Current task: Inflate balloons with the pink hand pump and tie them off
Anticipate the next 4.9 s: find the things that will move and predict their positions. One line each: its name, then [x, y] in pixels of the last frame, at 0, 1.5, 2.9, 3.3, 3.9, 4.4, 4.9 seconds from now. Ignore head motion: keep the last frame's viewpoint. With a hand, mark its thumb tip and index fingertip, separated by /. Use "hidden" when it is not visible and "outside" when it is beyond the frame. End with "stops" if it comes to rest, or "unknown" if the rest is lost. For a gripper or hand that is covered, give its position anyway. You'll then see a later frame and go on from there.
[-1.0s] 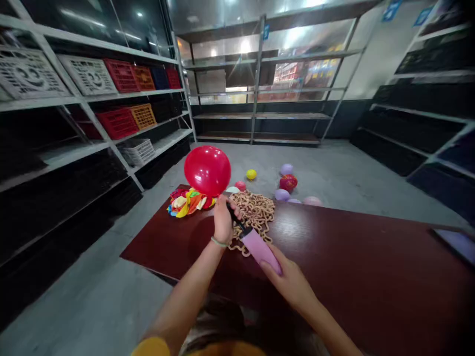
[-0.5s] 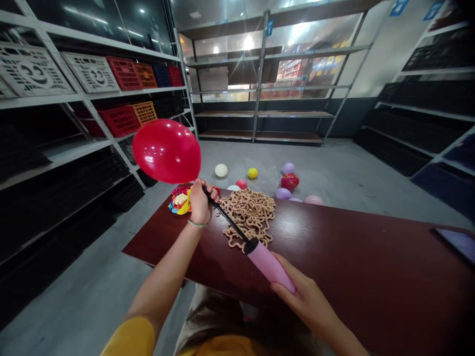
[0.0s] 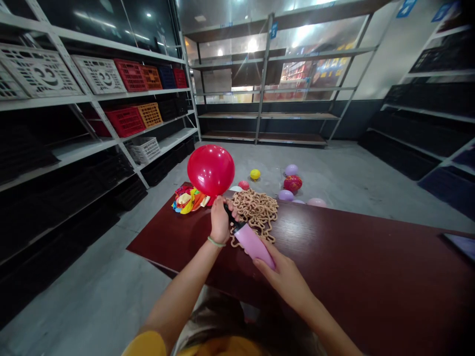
red balloon: [211, 169] [198, 176] [201, 177] [209, 172] [223, 179] [223, 176] [281, 169]
pink hand pump: [252, 243] [256, 252] [263, 254] [282, 222] [263, 216] [263, 216] [265, 224]
left hand: [225, 195]/[227, 204] [220, 197]/[223, 205] [217, 197]/[222, 205] [224, 202]/[228, 203] [228, 206]/[231, 213] [229, 208]/[231, 215] [256, 209]/[252, 218]
right hand: [257, 258]/[257, 236] [262, 267]/[260, 248] [272, 273]/[271, 249] [296, 236]/[293, 218] [274, 227]/[272, 214] [276, 227]/[273, 213] [263, 205]/[246, 192]

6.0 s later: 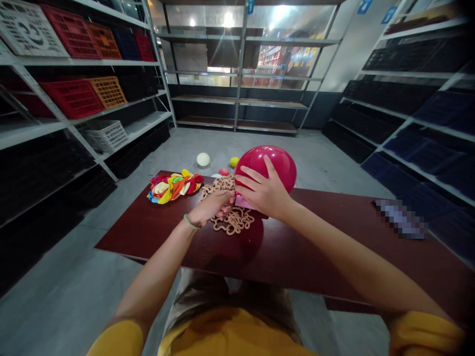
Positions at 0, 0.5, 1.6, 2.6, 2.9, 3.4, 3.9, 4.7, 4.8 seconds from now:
red balloon: [267, 171] [271, 175] [278, 176] [279, 174] [277, 171] [248, 161] [194, 163] [231, 164] [231, 160]
left hand: [239, 192]/[232, 204] [236, 191]/[230, 202] [238, 202]/[235, 202] [237, 201]/[237, 200] [240, 205]/[239, 208] [227, 195]/[223, 198] [202, 191]/[199, 194] [209, 188]/[207, 191] [211, 188]/[208, 191]
right hand: [243, 193]/[235, 191] [243, 193]/[235, 194] [246, 193]/[237, 196] [246, 196]/[236, 197] [246, 195]/[236, 198] [240, 196]/[222, 193] [235, 208]/[231, 209] [240, 196]/[239, 199] [243, 193]/[242, 196]

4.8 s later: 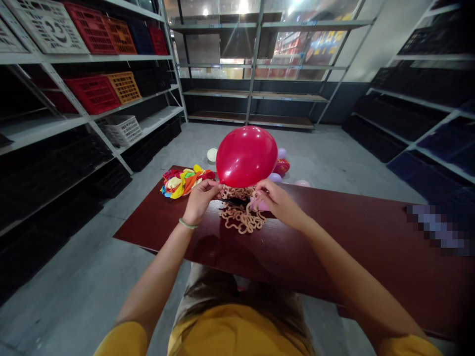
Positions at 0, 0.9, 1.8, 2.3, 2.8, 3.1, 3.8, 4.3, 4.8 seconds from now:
red balloon: [246, 156] [296, 213] [297, 206] [282, 132] [290, 124] [287, 157] [295, 192] [280, 217] [286, 211]
short tan string: [252, 200] [246, 151] [254, 187] [255, 180] [243, 188] [241, 187] [259, 180] [266, 190] [272, 201]
left hand: [225, 185]/[221, 188] [252, 188]/[252, 190] [255, 182]/[250, 182] [245, 173]/[246, 173] [241, 175]/[240, 177] [240, 178]/[237, 181] [256, 189]/[251, 192] [256, 198]/[261, 191] [267, 219]/[269, 217]
right hand: [258, 192]/[257, 195] [257, 141]/[249, 141] [266, 180]/[264, 180] [273, 191]/[269, 193] [244, 185]/[234, 183] [241, 194]/[234, 187] [268, 171]/[265, 178] [283, 174]/[278, 183] [272, 181]/[277, 192]

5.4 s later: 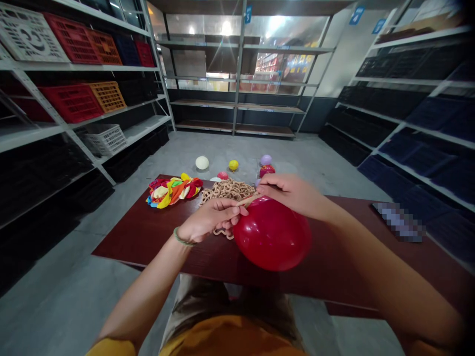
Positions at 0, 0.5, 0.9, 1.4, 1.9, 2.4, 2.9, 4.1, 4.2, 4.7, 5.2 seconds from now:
red balloon: [272, 233] [274, 241] [270, 227] [270, 241] [273, 242] [259, 228] [254, 228] [250, 217] [253, 228] [246, 228] [242, 216]
short tan string: [248, 201] [246, 205] [244, 205] [245, 210] [236, 214] [229, 210] [224, 209] [229, 218] [225, 217] [218, 199] [215, 202]
left hand: [242, 208]/[246, 214] [235, 200]/[233, 211] [238, 204]/[235, 219] [236, 205]/[232, 219] [242, 220]/[233, 236] [232, 207]/[233, 225] [227, 205]/[228, 221] [230, 216]/[228, 220] [230, 214]/[228, 217] [227, 205]/[224, 208] [223, 202]/[222, 202]
right hand: [258, 188]/[262, 198] [259, 210]/[255, 200] [255, 198]/[252, 200] [258, 200]/[258, 202] [221, 200]/[220, 206] [236, 208]/[234, 213] [234, 207]/[231, 211] [231, 206]/[232, 211] [231, 208]/[233, 211] [234, 204]/[236, 207] [234, 201]/[233, 207]

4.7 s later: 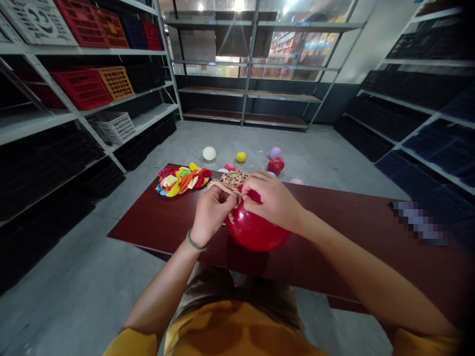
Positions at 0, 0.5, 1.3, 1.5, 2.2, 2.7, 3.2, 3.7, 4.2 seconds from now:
red balloon: [258, 221] [255, 208] [256, 211] [254, 211] [253, 207] [270, 163] [271, 157] [290, 143] [298, 132]
short tan string: [229, 190] [227, 193] [234, 193] [237, 194] [241, 195] [240, 179] [255, 196] [278, 177] hidden
left hand: [238, 196]/[234, 199] [234, 193]/[233, 193] [238, 192]/[237, 201] [235, 191]/[235, 192] [231, 191]/[228, 195] [235, 181]/[236, 184] [263, 197]/[259, 203] [257, 184]/[253, 173] [229, 170]/[230, 169]
right hand: [246, 196]/[247, 199] [247, 192]/[246, 198] [251, 191]/[252, 197] [253, 192]/[254, 197] [267, 193]/[262, 200] [280, 170]/[280, 151] [284, 183]/[299, 162] [292, 159]/[306, 150] [290, 155]/[293, 152]

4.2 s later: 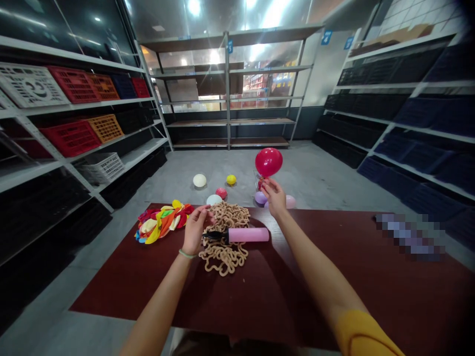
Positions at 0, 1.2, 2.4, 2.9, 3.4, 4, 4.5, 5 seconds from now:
red balloon: [269, 162] hidden hidden hidden hidden [226, 204] stops
pink hand pump: [243, 235] [243, 235] [243, 235] [237, 235] [240, 236] [233, 242] [225, 244] [222, 253]
yellow balloon: hidden [157, 232] [213, 238] [207, 235] [182, 221] [186, 219] [182, 228] [148, 238]
left hand: [206, 210]/[209, 206] [129, 242]/[135, 240] [225, 256]/[226, 250] [208, 234]/[207, 236] [186, 221]/[185, 221] [190, 220]/[189, 220] [190, 221]/[197, 226] [154, 223]/[158, 231]
right hand: [266, 184]/[269, 181] [158, 240]/[156, 235] [213, 223]/[219, 224] [241, 230]/[236, 225] [247, 245]/[241, 230] [238, 251]/[230, 233] [230, 253]/[225, 234] [233, 261]/[221, 243]

